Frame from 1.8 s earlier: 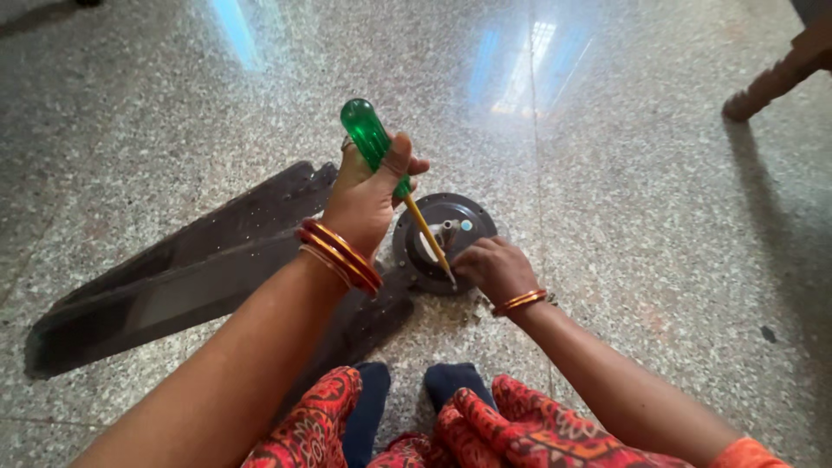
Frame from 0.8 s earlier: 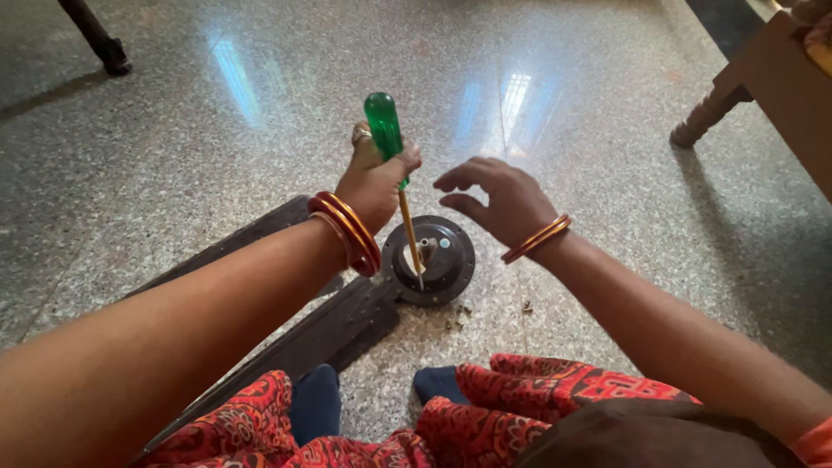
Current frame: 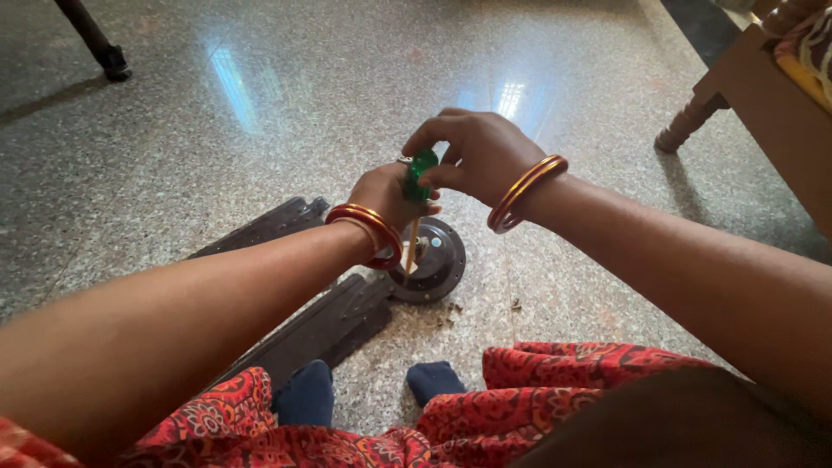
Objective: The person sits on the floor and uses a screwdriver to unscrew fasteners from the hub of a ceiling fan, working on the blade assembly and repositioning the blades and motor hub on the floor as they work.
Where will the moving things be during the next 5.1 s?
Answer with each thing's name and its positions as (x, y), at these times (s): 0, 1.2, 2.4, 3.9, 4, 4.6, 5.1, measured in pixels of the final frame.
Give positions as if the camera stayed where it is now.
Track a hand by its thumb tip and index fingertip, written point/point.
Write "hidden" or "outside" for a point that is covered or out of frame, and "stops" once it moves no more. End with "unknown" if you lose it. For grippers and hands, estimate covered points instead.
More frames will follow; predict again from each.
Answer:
green-handled screwdriver: (416, 204) (418, 209) (413, 221) (410, 227) stops
left hand: (435, 207)/(429, 194) (437, 223)/(413, 203) (431, 233)/(407, 217) (429, 239)/(405, 219) stops
right hand: (423, 180)/(408, 148) (418, 187)/(404, 155) (411, 201)/(397, 172) (406, 209)/(392, 179) (405, 210)/(393, 180) (405, 209)/(389, 181) (404, 212)/(386, 185)

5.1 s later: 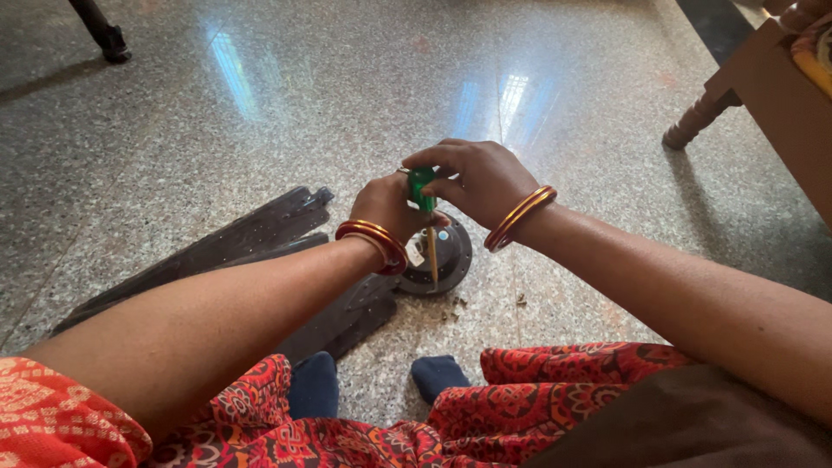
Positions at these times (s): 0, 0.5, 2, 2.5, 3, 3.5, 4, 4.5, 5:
green-handled screwdriver: (428, 211) (427, 208) (417, 209) (417, 210) (415, 218) (416, 207) (412, 208) stops
left hand: (449, 224)/(422, 204) (448, 218)/(425, 197) (438, 223)/(412, 204) (440, 224)/(414, 203) (434, 229)/(412, 200) (431, 217)/(411, 194) (423, 207)/(413, 182) (422, 216)/(414, 189) (424, 220)/(413, 196)
right hand: (426, 190)/(408, 163) (424, 187)/(408, 159) (411, 189)/(396, 164) (412, 192)/(396, 164) (438, 233)/(437, 193) (434, 215)/(426, 182) (407, 198)/(402, 146) (406, 195)/(399, 163) (407, 198)/(405, 168)

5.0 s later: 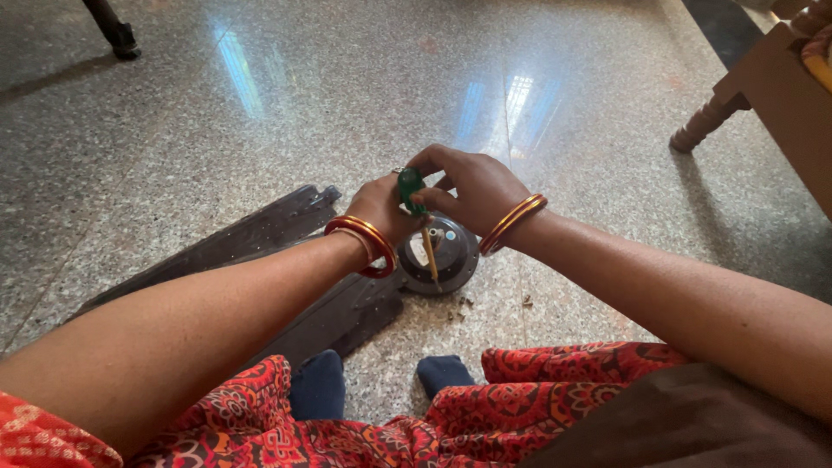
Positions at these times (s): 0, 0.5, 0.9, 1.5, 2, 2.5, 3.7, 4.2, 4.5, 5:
green-handled screwdriver: (419, 213) (419, 214) (421, 214) (423, 220) (425, 227) (428, 222) (439, 197) (457, 195) (466, 190) (486, 193)
left hand: (432, 221)/(421, 198) (433, 223)/(422, 204) (436, 222)/(426, 202) (438, 227)/(421, 209) (440, 231)/(427, 217) (447, 229)/(427, 209) (456, 193)/(444, 173) (446, 227)/(443, 205) (430, 285)/(437, 275) (431, 337)/(438, 300)
right hand: (417, 199)/(414, 170) (415, 203)/(417, 171) (416, 204)/(420, 174) (424, 206)/(420, 178) (426, 214)/(425, 188) (431, 207)/(425, 182) (467, 259)/(456, 230) (453, 254)/(449, 245) (444, 249)/(444, 245) (455, 254)/(457, 251)

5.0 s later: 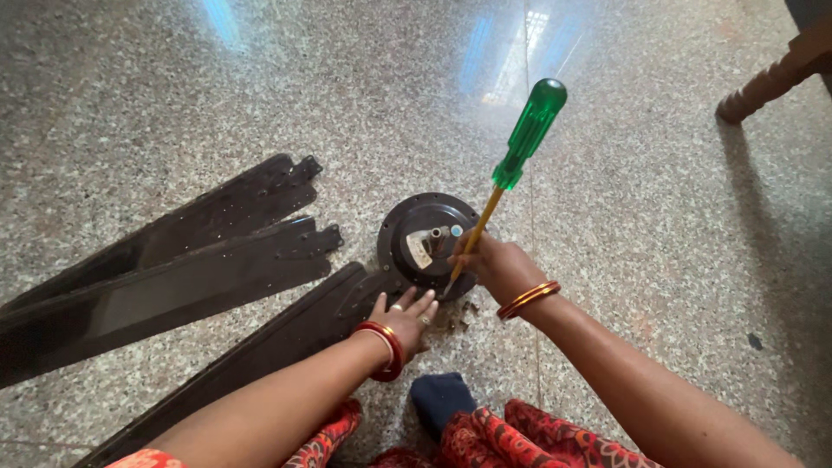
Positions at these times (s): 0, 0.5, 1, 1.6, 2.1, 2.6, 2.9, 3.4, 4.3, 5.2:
green-handled screwdriver: (502, 183) (510, 190) (521, 207) (530, 229) (537, 228) (535, 238) (535, 238) (533, 241) (514, 250) (480, 259)
left hand: (427, 350)/(436, 303) (436, 348)/(442, 300) (424, 355)/(440, 299) (418, 364)/(440, 302) (416, 366)/(439, 303) (414, 364)/(442, 300) (412, 363)/(442, 303) (407, 357)/(441, 302) (410, 342)/(440, 301) (479, 286)/(475, 250)
right hand: (460, 260)/(461, 254) (467, 260)/(465, 253) (471, 267)/(468, 260) (473, 279)/(470, 269) (475, 277)/(469, 270) (476, 280)/(472, 273) (476, 281)/(473, 274) (473, 283)/(472, 274) (466, 286)/(461, 281) (461, 292)/(462, 283)

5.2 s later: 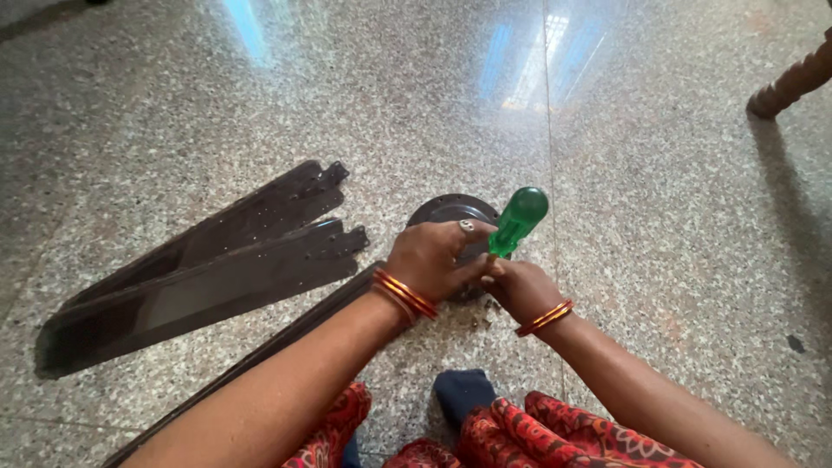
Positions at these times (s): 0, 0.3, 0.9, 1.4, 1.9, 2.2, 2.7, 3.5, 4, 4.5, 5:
green-handled screwdriver: (499, 248) (501, 250) (500, 255) (502, 257) (498, 254) (494, 255) (500, 267) (484, 260) (487, 254) (486, 251) (493, 254)
left hand: (498, 270)/(494, 237) (505, 266)/(495, 252) (511, 274)/(481, 273) (511, 275)/(483, 271) (506, 264)/(482, 268) (501, 269)/(484, 270) (519, 281)/(488, 241) (499, 273)/(469, 255) (501, 258)/(475, 243) (507, 255)/(475, 239) (511, 255)/(482, 230)
right hand: (482, 284)/(483, 275) (484, 284)/(487, 275) (481, 290)/(487, 286) (484, 286)/(492, 287) (522, 214)/(505, 190) (535, 220)/(507, 174) (517, 263)/(523, 218) (489, 286)/(505, 223) (507, 243)/(480, 216) (504, 253)/(483, 222) (500, 261)/(503, 201)

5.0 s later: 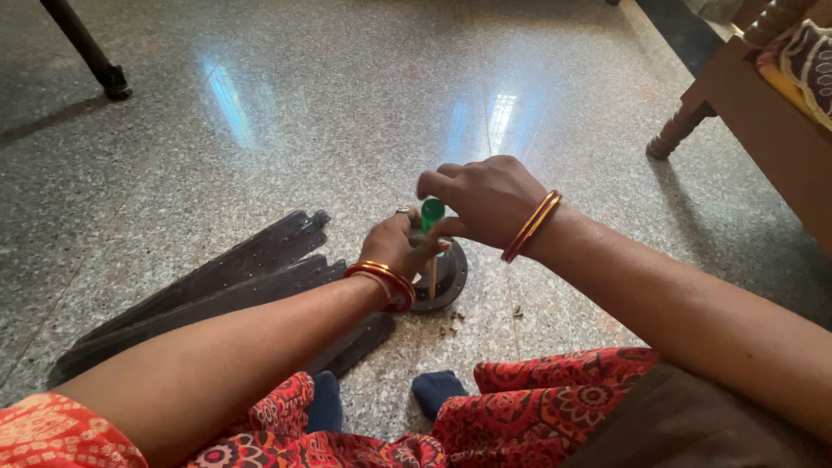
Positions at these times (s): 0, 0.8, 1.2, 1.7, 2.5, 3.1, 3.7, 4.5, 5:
left hand: (448, 244)/(429, 231) (440, 238)/(425, 226) (434, 233)/(430, 227) (436, 225)/(420, 210) (425, 220)/(420, 201) (423, 207)/(415, 195) (432, 207)/(410, 192) (441, 204)/(428, 187) (431, 210)/(408, 200)
right hand: (433, 236)/(431, 197) (428, 207)/(428, 191) (421, 207)/(407, 194) (424, 209)/(419, 181) (434, 183)/(437, 173) (432, 175)/(434, 168) (428, 179)/(424, 170) (430, 181)/(431, 169) (420, 186)/(408, 175)

